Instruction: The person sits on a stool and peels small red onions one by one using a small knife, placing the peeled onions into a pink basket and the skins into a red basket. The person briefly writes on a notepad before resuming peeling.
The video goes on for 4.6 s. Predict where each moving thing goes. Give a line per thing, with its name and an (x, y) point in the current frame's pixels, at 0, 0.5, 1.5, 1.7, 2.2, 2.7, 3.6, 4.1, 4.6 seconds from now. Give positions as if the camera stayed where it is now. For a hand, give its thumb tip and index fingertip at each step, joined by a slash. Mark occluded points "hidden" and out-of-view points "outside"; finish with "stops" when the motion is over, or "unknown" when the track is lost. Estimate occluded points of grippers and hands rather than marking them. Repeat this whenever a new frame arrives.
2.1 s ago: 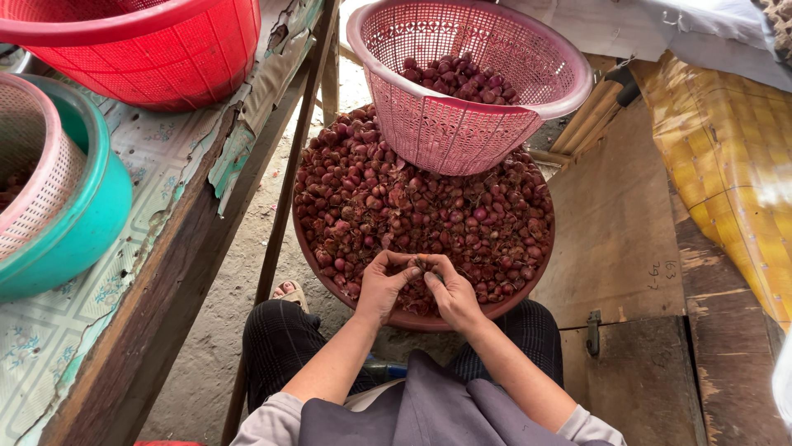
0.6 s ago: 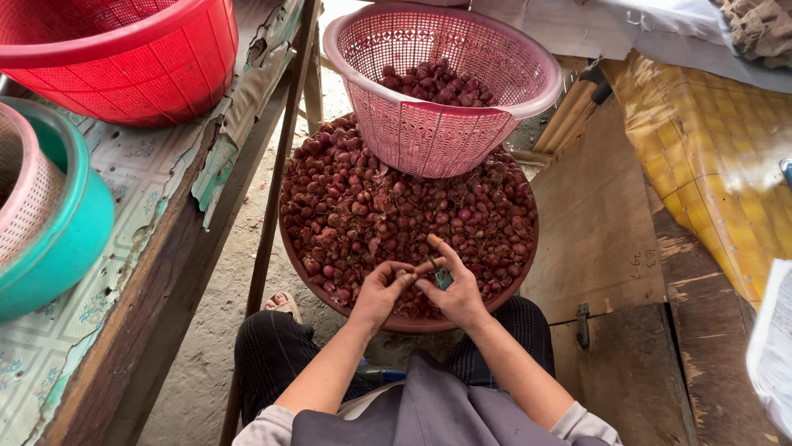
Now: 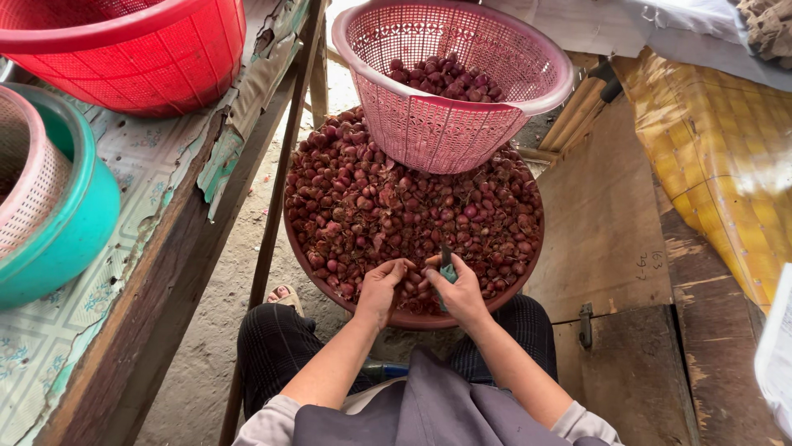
small knife with green handle: (447, 266) (428, 283) (403, 268) (377, 253) (192, 67) (168, 222) (200, 346) (196, 322) (204, 323)
red plastic basket: (129, 45) (129, 45) (129, 45) (129, 45) (126, 36) (232, 114) (304, 229) (278, 217) (292, 224)
left hand: (402, 263)/(413, 266) (414, 266)/(413, 268) (418, 260)/(420, 265) (389, 238)/(391, 243) (153, 2)/(175, 17) (202, 193)/(178, 177) (256, 335)/(232, 315) (248, 306)/(224, 299) (254, 311)/(231, 298)
right hand: (427, 272)/(425, 264) (414, 283)/(414, 265) (451, 252)/(457, 227) (425, 307)/(443, 266) (431, 267)/(435, 259) (477, 240)/(473, 243) (388, 242)/(379, 210) (451, 311)/(444, 291) (457, 275)/(454, 262)

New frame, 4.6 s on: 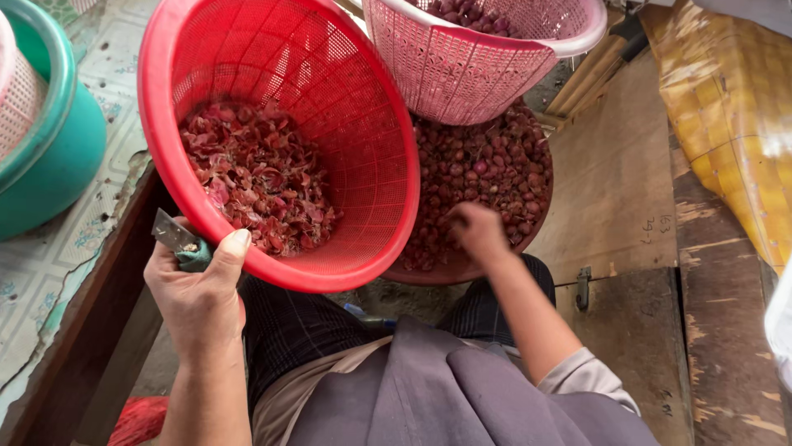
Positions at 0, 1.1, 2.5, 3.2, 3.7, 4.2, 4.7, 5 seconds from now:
small knife with green handle: (183, 243) (195, 240) (194, 256) (171, 251) (178, 252) (179, 251) (182, 253) (186, 251)
red plastic basket: (281, 142) (281, 143) (261, 159) (253, 152) stops
handful of onion skins: hidden (411, 259) (337, 204) hidden hidden hidden hidden hidden
left hand: (239, 234)/(214, 218) (248, 227)/(225, 202) (238, 243)/(227, 239) (217, 236)/(202, 225) (223, 238)/(208, 225) (222, 240)/(212, 229) (225, 240)/(216, 234) (230, 240)/(221, 235)
right hand: (454, 224)/(451, 211) (412, 270)/(407, 251) (381, 187)/(369, 164) (426, 224)/(419, 212) (424, 201)/(422, 191) (435, 197)/(435, 198) (444, 220)/(428, 220) (449, 216)/(437, 212)

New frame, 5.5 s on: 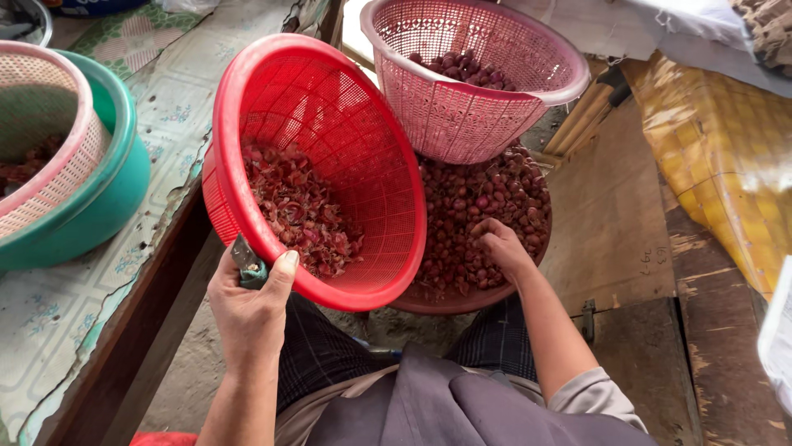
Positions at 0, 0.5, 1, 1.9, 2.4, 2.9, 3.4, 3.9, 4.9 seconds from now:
small knife with green handle: (249, 264) (239, 259) (153, 231) (170, 81) (383, 213) (461, 256) (448, 269) (439, 295) (433, 314)
red plastic basket: (317, 172) (300, 168) (259, 133) outside (145, 42) stops
left hand: (289, 253)/(280, 251) (281, 252)/(273, 247) (199, 208)/(181, 186) (161, 29)/(150, 31) (381, 194)/(397, 188) (412, 287)/(417, 281) (408, 268)/(411, 265) (405, 272)/(407, 269) (401, 284)/(400, 276)
right hand: (476, 237)/(475, 231) (470, 219)/(459, 218) (417, 182)/(408, 159) (425, 195)/(417, 181) (401, 244)/(400, 209) (456, 265)/(461, 250) (433, 276)/(434, 258) (430, 267)/(425, 258) (426, 287)/(420, 272)

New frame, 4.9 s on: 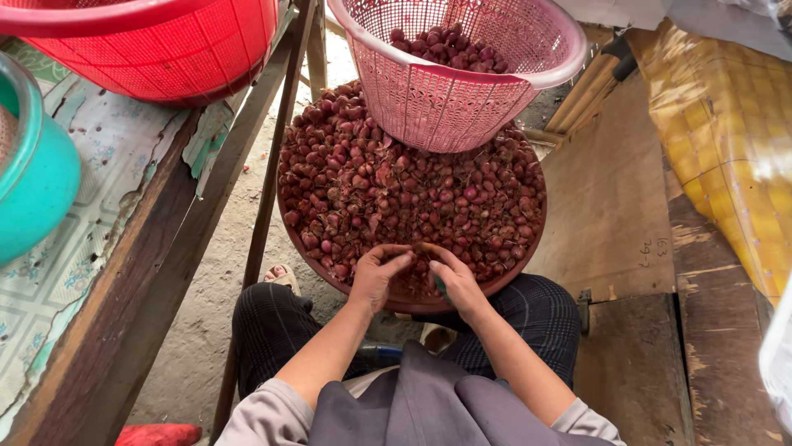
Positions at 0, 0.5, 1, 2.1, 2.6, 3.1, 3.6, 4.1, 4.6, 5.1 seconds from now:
small knife with green handle: (439, 284) (436, 267) (433, 252) hidden hidden hidden (406, 281) (411, 265) (414, 254) (426, 255)
small red onion: (417, 254) (417, 253) (416, 251) (392, 258) (391, 261) (383, 255) (381, 255) (360, 259) (367, 263) (376, 261)
left hand: (408, 255)/(406, 247) (408, 262)/(410, 256) (412, 252)/(410, 253) (389, 259)/(387, 257) (391, 265)/(389, 262) (378, 260)/(378, 253) (376, 259)/(370, 249) (360, 248)/(356, 251) (360, 255)/(372, 247) (376, 261)/(381, 249)
right hand: (433, 258)/(426, 243) (434, 245)/(449, 236) (413, 253)/(416, 252) (400, 269)/(396, 252) (400, 263)/(396, 256) (397, 262)/(389, 252) (402, 261)/(395, 248) (401, 268)/(405, 256) (398, 258)/(403, 253) (413, 262)/(416, 246)

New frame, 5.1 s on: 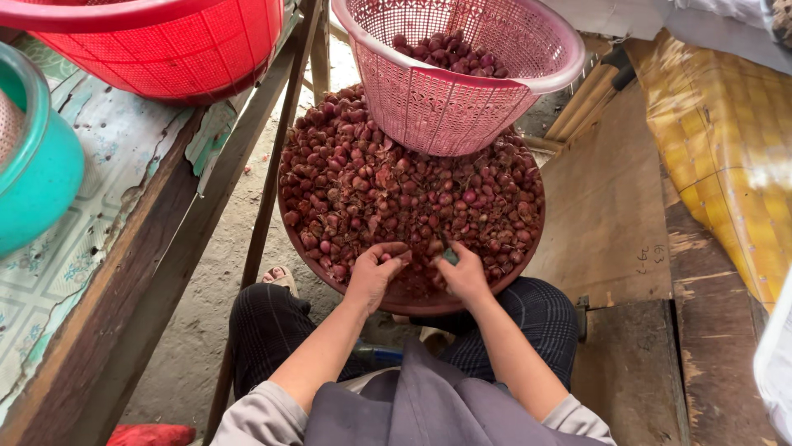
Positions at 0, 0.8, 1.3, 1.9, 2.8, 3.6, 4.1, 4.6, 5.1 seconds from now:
small knife with green handle: (449, 253) (438, 269) (489, 176) (483, 237) (438, 293) hidden hidden (440, 291) hidden
left hand: (399, 258)/(403, 245) (427, 258)/(430, 233) (391, 230)/(387, 213) (448, 278)/(452, 270) (413, 254)/(411, 250) (420, 269)/(416, 267) (417, 270)/(410, 254) stops
right hand: (437, 259)/(438, 244) (435, 252)/(426, 251) (467, 160)/(471, 147) (464, 238)/(475, 220) (436, 271)/(431, 252) (430, 276)/(427, 265) (433, 276)/(425, 262) (438, 271)/(429, 256) (435, 270)/(427, 258)

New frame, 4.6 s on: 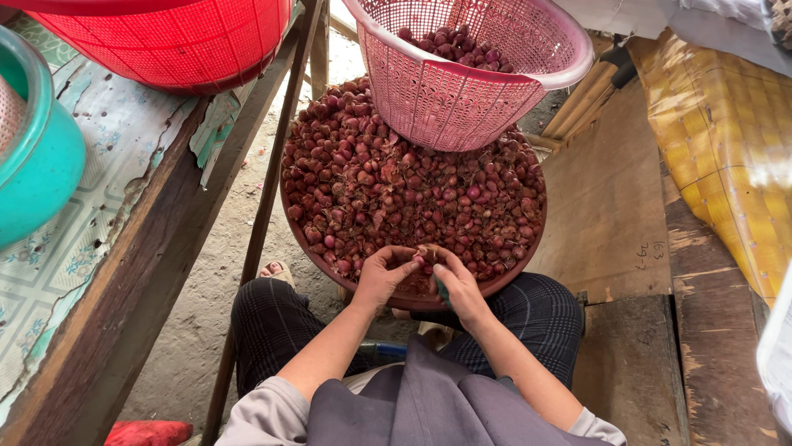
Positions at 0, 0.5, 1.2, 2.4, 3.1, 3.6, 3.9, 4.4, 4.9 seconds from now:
small knife with green handle: (441, 287) hidden hidden (434, 265) (450, 255) (445, 257) (442, 259) (437, 262) (445, 254)
left hand: (416, 263)/(415, 253) (412, 263)/(409, 252) (408, 257)/(407, 248) (397, 258)/(401, 252) (414, 260)/(414, 255) (412, 261)/(408, 259) (412, 259)/(407, 258) (411, 258)/(416, 255) (421, 257)/(419, 253)
right hand: (438, 267)/(429, 252) (436, 266)/(427, 254) (442, 263)/(434, 255) (433, 274)/(429, 249) (433, 254)/(435, 236) (427, 267)/(423, 251) (427, 263)/(423, 252) (418, 259)/(420, 257) (427, 247)/(428, 250)

